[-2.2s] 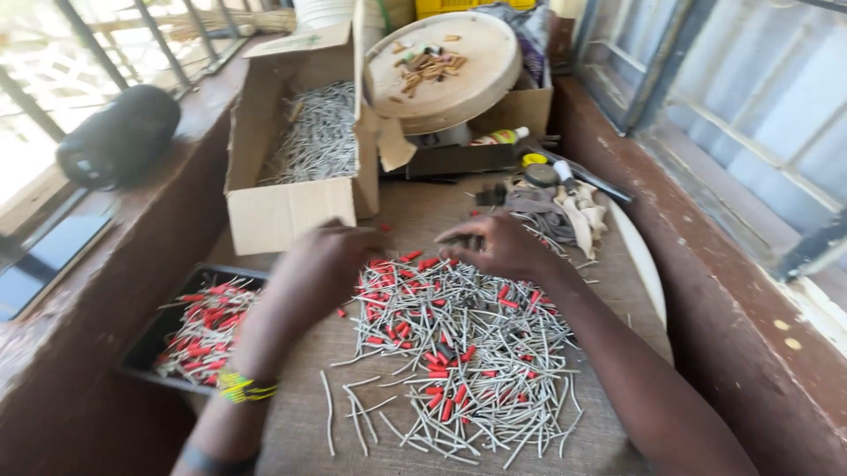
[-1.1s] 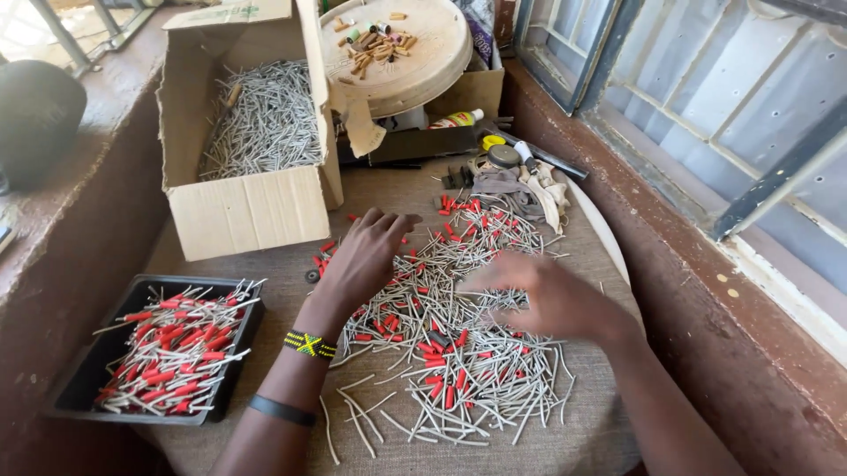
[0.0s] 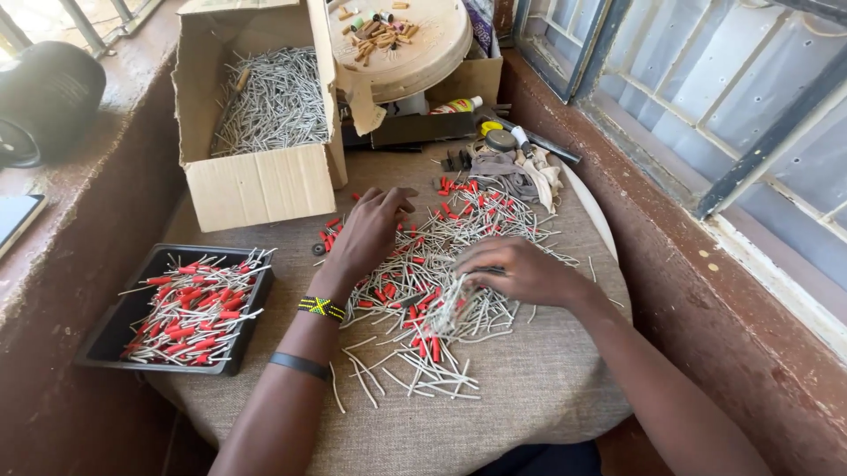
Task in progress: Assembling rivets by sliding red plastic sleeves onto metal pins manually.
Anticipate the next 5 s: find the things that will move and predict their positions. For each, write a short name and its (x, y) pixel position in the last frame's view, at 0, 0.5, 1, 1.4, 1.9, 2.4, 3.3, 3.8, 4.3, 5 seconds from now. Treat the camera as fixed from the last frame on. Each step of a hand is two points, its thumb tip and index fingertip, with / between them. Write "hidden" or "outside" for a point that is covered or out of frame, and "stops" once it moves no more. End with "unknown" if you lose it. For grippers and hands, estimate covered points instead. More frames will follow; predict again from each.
red plastic sleeve: hidden hidden hidden (395, 205) (396, 194) (396, 189) (391, 181) (392, 178) (400, 182) (388, 179)
grey metal pin: hidden hidden hidden hidden hidden (444, 199) (410, 176) (405, 175) (411, 181) (399, 180)
left hand: (401, 217)/(413, 205) (387, 180)/(376, 187) (374, 178)/(376, 188) (392, 194)/(394, 188) (393, 186)/(394, 178) (387, 187)/(386, 174) (384, 175)/(386, 175) (387, 173)/(386, 174) (395, 179)/(392, 177) (384, 177)/(378, 175)
right hand: (469, 284)/(459, 277) (507, 329)/(501, 311) (470, 320)/(452, 298) (473, 264)/(470, 265) (442, 242)/(416, 239) (447, 204)/(422, 191) (435, 155)/(422, 157) (431, 156)/(417, 157) (419, 171)/(409, 161) (425, 166)/(421, 158)

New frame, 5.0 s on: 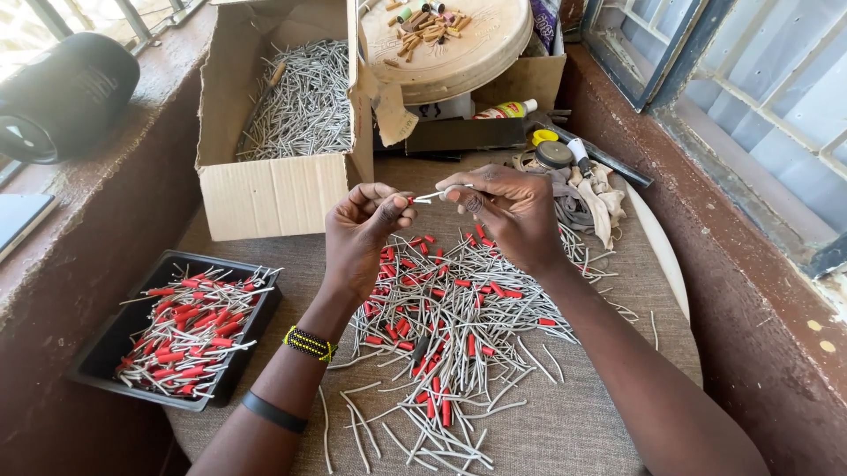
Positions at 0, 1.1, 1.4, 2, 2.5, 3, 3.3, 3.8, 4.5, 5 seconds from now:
left hand: (403, 197)/(398, 194) (408, 198)/(394, 190) (406, 197)/(390, 191) (407, 200)/(384, 199) (408, 199)/(378, 198) (413, 202)/(382, 202) (411, 202)/(381, 200) (402, 195)/(382, 198) (400, 195)/(387, 198) (406, 197)/(400, 195)
right hand: (450, 191)/(446, 182) (445, 190)/(437, 181) (451, 187)/(445, 179) (442, 198)/(433, 195) (435, 198)/(426, 187) (440, 203)/(434, 194) (448, 211)/(441, 199) (471, 289)/(469, 285) (510, 148)/(514, 149) (469, 181)/(452, 167)

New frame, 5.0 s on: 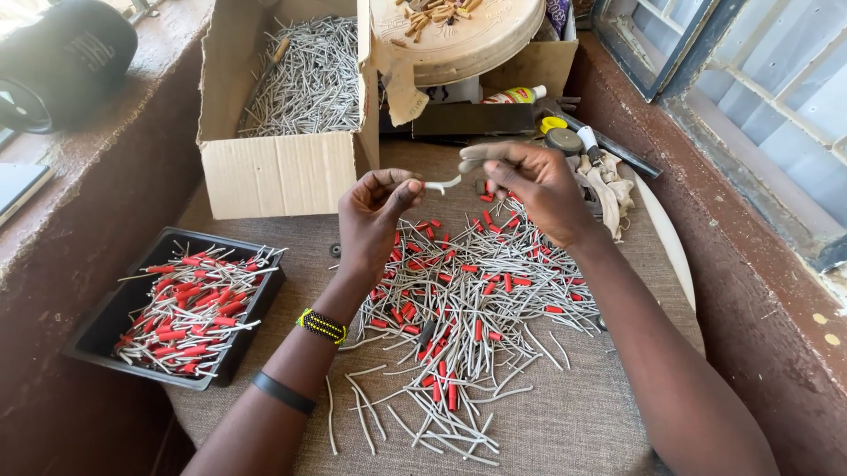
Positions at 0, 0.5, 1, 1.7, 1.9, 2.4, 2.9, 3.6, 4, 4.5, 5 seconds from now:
red plastic sleeve: (421, 186) (421, 181) (419, 185) (273, 238) hidden hidden hidden hidden hidden hidden hidden
grey metal pin: (434, 186) (437, 186) (437, 189) (293, 235) hidden hidden hidden hidden hidden hidden hidden
grey metal pin: (447, 182) (444, 184) (443, 188) (300, 232) hidden hidden hidden hidden hidden hidden hidden
grey metal pin: hidden hidden hidden hidden hidden (463, 193) (479, 189) (455, 198) (443, 209) (455, 208) (453, 207)
left hand: (417, 180)/(410, 178) (425, 186)/(404, 166) (428, 191)/(406, 169) (280, 234)/(264, 229) (188, 297)/(172, 295) (400, 289)/(405, 283) (449, 275)/(463, 282) (452, 236)/(456, 235) (446, 208)/(441, 203) (455, 208)/(449, 202) (445, 207)/(440, 193)
right hand: (484, 165)/(466, 151) (465, 195)/(440, 181) (455, 188)/(446, 200) (475, 174)/(463, 167) (472, 182)/(461, 177) (477, 193)/(468, 182) (490, 197)/(488, 186) (456, 214)/(449, 208) (452, 215)/(441, 203) (449, 220)/(441, 215) (462, 210)/(439, 201)

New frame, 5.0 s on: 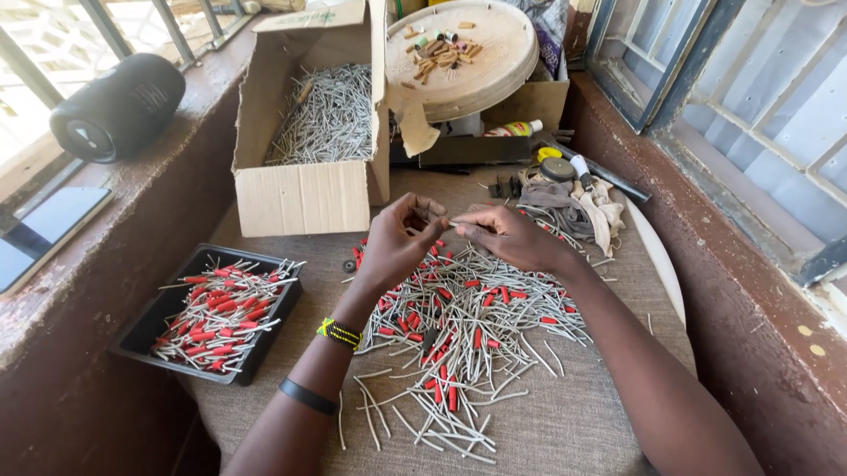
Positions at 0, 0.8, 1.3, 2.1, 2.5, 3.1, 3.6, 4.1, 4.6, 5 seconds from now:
red plastic sleeve: hidden hidden hidden (445, 225) (445, 224) (449, 223) (443, 216) (443, 212) stops
grey metal pin: (454, 223) (459, 214) (457, 227) (463, 220) (465, 221) (466, 218) (460, 208) (452, 208) (455, 203) (455, 200)
left hand: (446, 224)/(442, 212) (439, 259)/(442, 251) (442, 261)/(446, 262) (442, 227)/(440, 222) (444, 223)/(441, 218) (445, 220)/(445, 218) (438, 216)/(435, 212) (434, 216)/(438, 213) (434, 213)/(437, 205) (434, 213)/(437, 201)
right hand: (461, 226)/(441, 219) (468, 224)/(462, 213) (465, 240)/(456, 222) (466, 223)/(461, 211) (472, 223)/(467, 212) (459, 224)/(460, 211) (454, 214)/(453, 202) (443, 226)/(430, 198) (471, 197)/(465, 191) (471, 198)/(466, 195)

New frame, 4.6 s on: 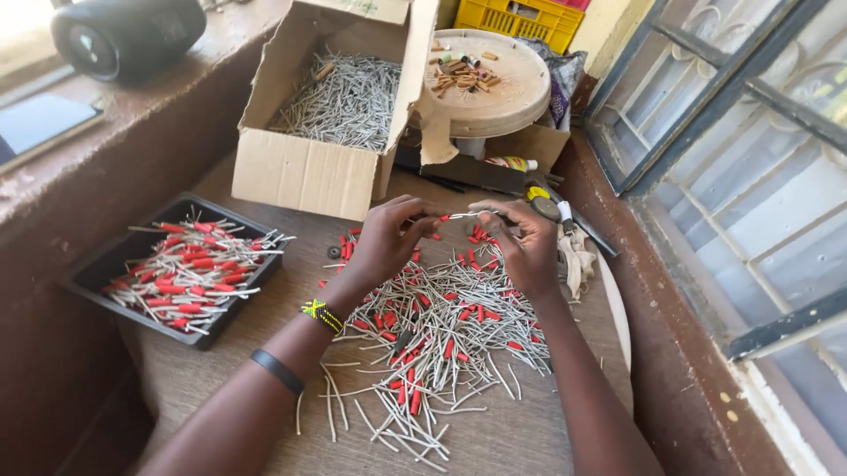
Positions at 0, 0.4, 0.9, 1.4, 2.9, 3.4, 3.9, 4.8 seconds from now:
red plastic sleeve: (443, 218) (444, 215) (445, 219) (445, 222) (442, 227) (441, 230) (437, 231) (441, 237)
grey metal pin: (462, 214) (462, 212) (464, 218) (463, 220) (459, 224) (457, 227) (450, 230) (459, 234)
left hand: (438, 219)/(443, 213) (437, 219)/(443, 209) (438, 223)/(444, 215) (439, 224)/(444, 218) (437, 229)/(438, 224) (434, 233)/(438, 230) (430, 233)/(437, 227) (438, 237)/(438, 234)
right hand: (480, 213)/(476, 206) (480, 213)/(475, 209) (482, 218)/(479, 212) (479, 217)/(474, 211) (477, 222)/(470, 216) (474, 224)/(469, 221) (473, 229)/(467, 224) (478, 233)/(469, 227)

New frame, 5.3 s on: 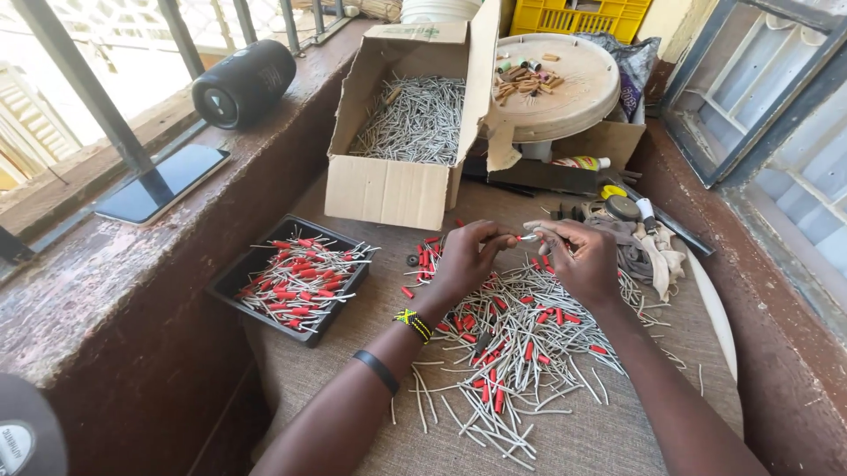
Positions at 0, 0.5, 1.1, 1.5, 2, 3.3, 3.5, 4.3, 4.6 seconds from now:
left hand: (514, 237)/(517, 237) (521, 238)/(520, 233) (321, 222)/(330, 222) (318, 200)/(343, 197) (474, 271)/(499, 277) (496, 255)/(495, 255) (498, 257)/(498, 259) stops
right hand: (540, 229)/(532, 223) (536, 227)/(527, 221) (533, 234)/(524, 236) (534, 238)/(527, 236) (531, 278)/(521, 270) (526, 331)/(505, 302) (535, 341)/(507, 304) (546, 276)/(530, 259) (537, 339)/(505, 312)

